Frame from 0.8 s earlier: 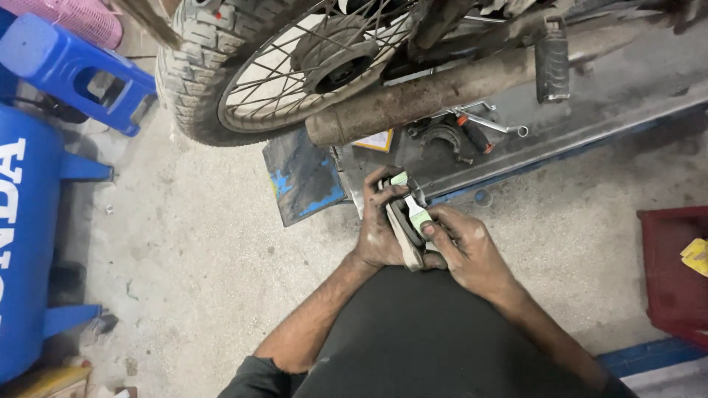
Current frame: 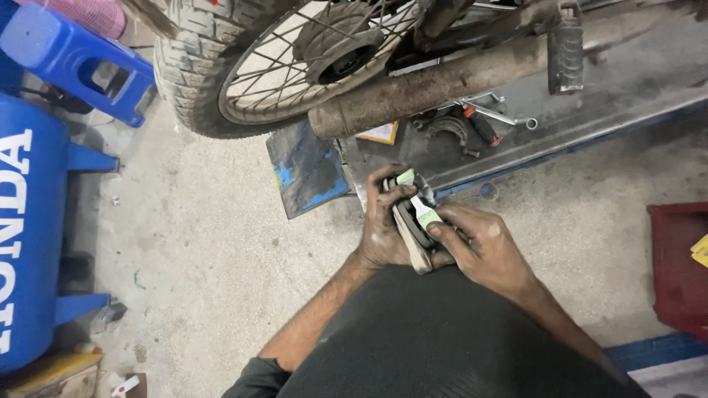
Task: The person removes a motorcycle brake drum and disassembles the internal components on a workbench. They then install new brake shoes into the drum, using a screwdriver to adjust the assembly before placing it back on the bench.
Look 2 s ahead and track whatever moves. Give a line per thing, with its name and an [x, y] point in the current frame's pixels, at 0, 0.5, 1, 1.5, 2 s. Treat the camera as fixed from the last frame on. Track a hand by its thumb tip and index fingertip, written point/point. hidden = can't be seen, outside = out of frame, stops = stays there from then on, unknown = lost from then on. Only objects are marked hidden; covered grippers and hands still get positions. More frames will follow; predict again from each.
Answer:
round metal brake drum plate with brake shoes: [414, 219] [411, 217] [430, 186] [426, 211] [414, 208]
left hand: [451, 257]/[413, 191] [435, 246]/[404, 193] [390, 148]/[411, 152] [424, 185]/[431, 165] [405, 181]/[411, 183]
right hand: [430, 222]/[427, 223] [425, 228]/[421, 218] [449, 223]/[441, 207] [443, 217]/[456, 190] [474, 121]/[485, 124]

